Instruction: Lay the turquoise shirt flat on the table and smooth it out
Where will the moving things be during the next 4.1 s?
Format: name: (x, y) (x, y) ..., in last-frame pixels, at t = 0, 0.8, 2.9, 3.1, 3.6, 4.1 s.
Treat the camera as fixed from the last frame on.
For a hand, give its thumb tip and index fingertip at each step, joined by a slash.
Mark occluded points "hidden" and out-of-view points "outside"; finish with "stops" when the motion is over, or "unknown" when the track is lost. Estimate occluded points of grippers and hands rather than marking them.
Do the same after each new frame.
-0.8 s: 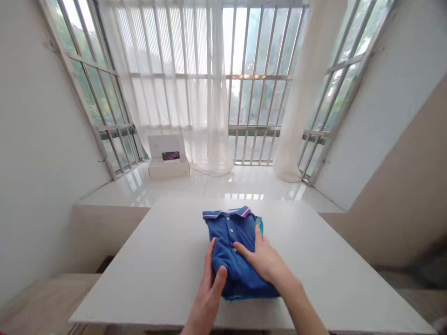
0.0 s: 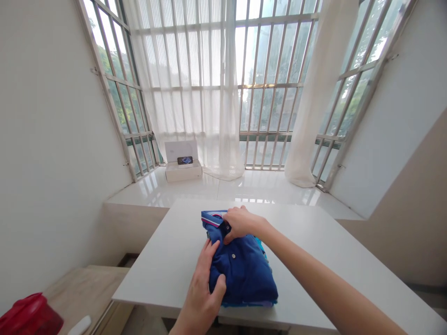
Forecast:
dark blue polo shirt: (241, 261) (385, 231) (406, 294) stops
navy shirt with patterned sleeves: hidden (242, 253) (365, 193) (333, 238) (342, 272) (342, 272)
bright blue shirt with red emblem: (260, 246) (260, 246) (260, 246) (260, 246) (266, 270) (327, 236)
left hand: (219, 272)/(217, 243) (239, 258)/(238, 241) (248, 254)/(247, 247) (237, 249)/(236, 243) (249, 261)/(246, 245) (246, 256)/(247, 248)
right hand: (224, 245)/(227, 229) (411, 120)/(398, 117) (375, 138)/(377, 142) (308, 191)/(308, 189) (267, 242)/(274, 249) (353, 200)/(352, 206)

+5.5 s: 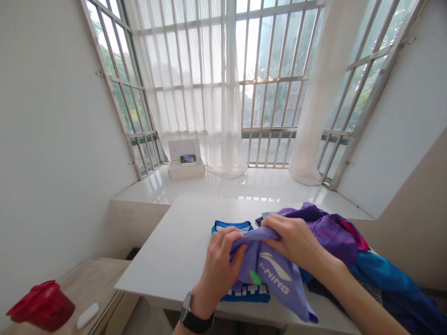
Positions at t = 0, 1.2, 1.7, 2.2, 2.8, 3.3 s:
lavender Li-Ning shirt: (272, 270) (311, 255) stops
blue jersey with white lettering: (241, 290) (275, 218) (322, 255) stops
turquoise shirt with star emblem: hidden (243, 268) (243, 268) (243, 251) (327, 247) (340, 264)
left hand: (240, 245)/(243, 238) (236, 241)/(237, 232) (237, 247)/(239, 247) (243, 246)/(243, 248) (241, 244)/(244, 237) (234, 250)/(238, 250)
right hand: (260, 234)/(263, 232) (313, 199)/(303, 191) (332, 221)/(320, 208) (261, 258)/(250, 227) (377, 168)/(370, 167) (310, 220)/(307, 204)

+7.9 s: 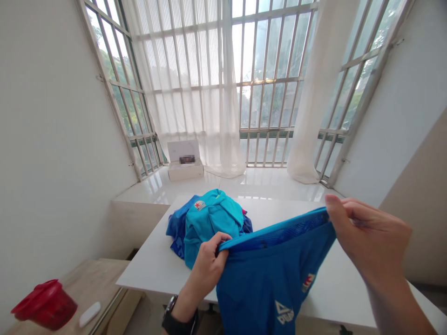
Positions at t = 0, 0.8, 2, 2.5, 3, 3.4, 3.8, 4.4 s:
dark blue polo shirt: (226, 266) (226, 266) (216, 269) (190, 266) stops
blue jersey with white lettering: (178, 226) (178, 226) (175, 237) hidden hidden hidden hidden hidden
turquoise shirt with star emblem: (213, 221) (213, 221) (210, 223) (198, 224) (193, 224) stops
turquoise Dalian marathon shirt: (272, 279) (312, 256) (316, 240) (316, 240) (316, 240) (316, 240) (316, 240) (301, 245)
left hand: (227, 244)/(233, 246) (236, 241)/(224, 218) (197, 227)/(190, 205) (185, 221)/(183, 203) (184, 222)/(181, 204) (180, 223)/(171, 205) (170, 239)/(168, 224) (267, 250)/(262, 233)
right hand: (326, 197)/(332, 221) (342, 199)/(348, 199) (218, 241)/(232, 229) (211, 245)/(216, 232) (205, 224)/(215, 214) (237, 230)/(239, 219) (307, 257)/(319, 246) (306, 272)/(299, 275)

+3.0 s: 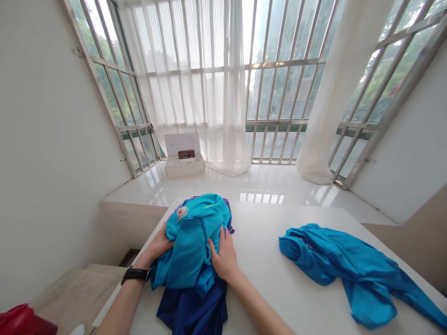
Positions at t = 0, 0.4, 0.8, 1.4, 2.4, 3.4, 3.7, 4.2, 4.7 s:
turquoise Dalian marathon shirt: (349, 265) (349, 265) (349, 265) (331, 269) (313, 272) (316, 283) (321, 280) (340, 302) (345, 305)
left hand: (183, 236)/(179, 212) (178, 240)/(167, 215) (164, 271)/(161, 249) (293, 283)/(285, 257) (256, 222)/(253, 220) (279, 233)/(276, 225) (265, 223)/(264, 218) (300, 268)/(298, 273) (301, 272)/(297, 274)
right hand: (209, 239)/(221, 224) (252, 252)/(253, 235) (340, 287)/(353, 271) (346, 315)/(336, 316) (393, 309)/(385, 321) (368, 276)/(361, 270) (436, 278)/(426, 273) (322, 259)/(306, 243) (303, 262)/(298, 259)

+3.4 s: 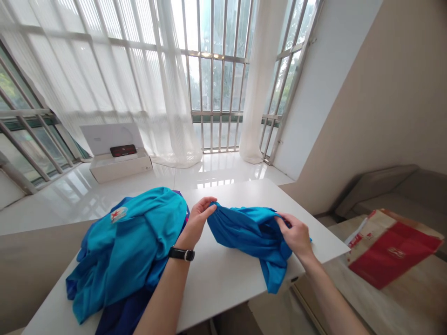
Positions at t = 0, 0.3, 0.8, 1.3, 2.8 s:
turquoise Dalian marathon shirt: (251, 234) (255, 231) (266, 241) (269, 242) (232, 254)
left hand: (219, 205)/(218, 200) (208, 201)/(209, 197) (239, 228)/(239, 232) (240, 231)/(238, 234) (165, 257)/(156, 228)
right hand: (276, 216)/(274, 214) (303, 204)/(300, 204) (253, 215)/(243, 208) (242, 223)/(239, 222) (249, 235)/(252, 231)

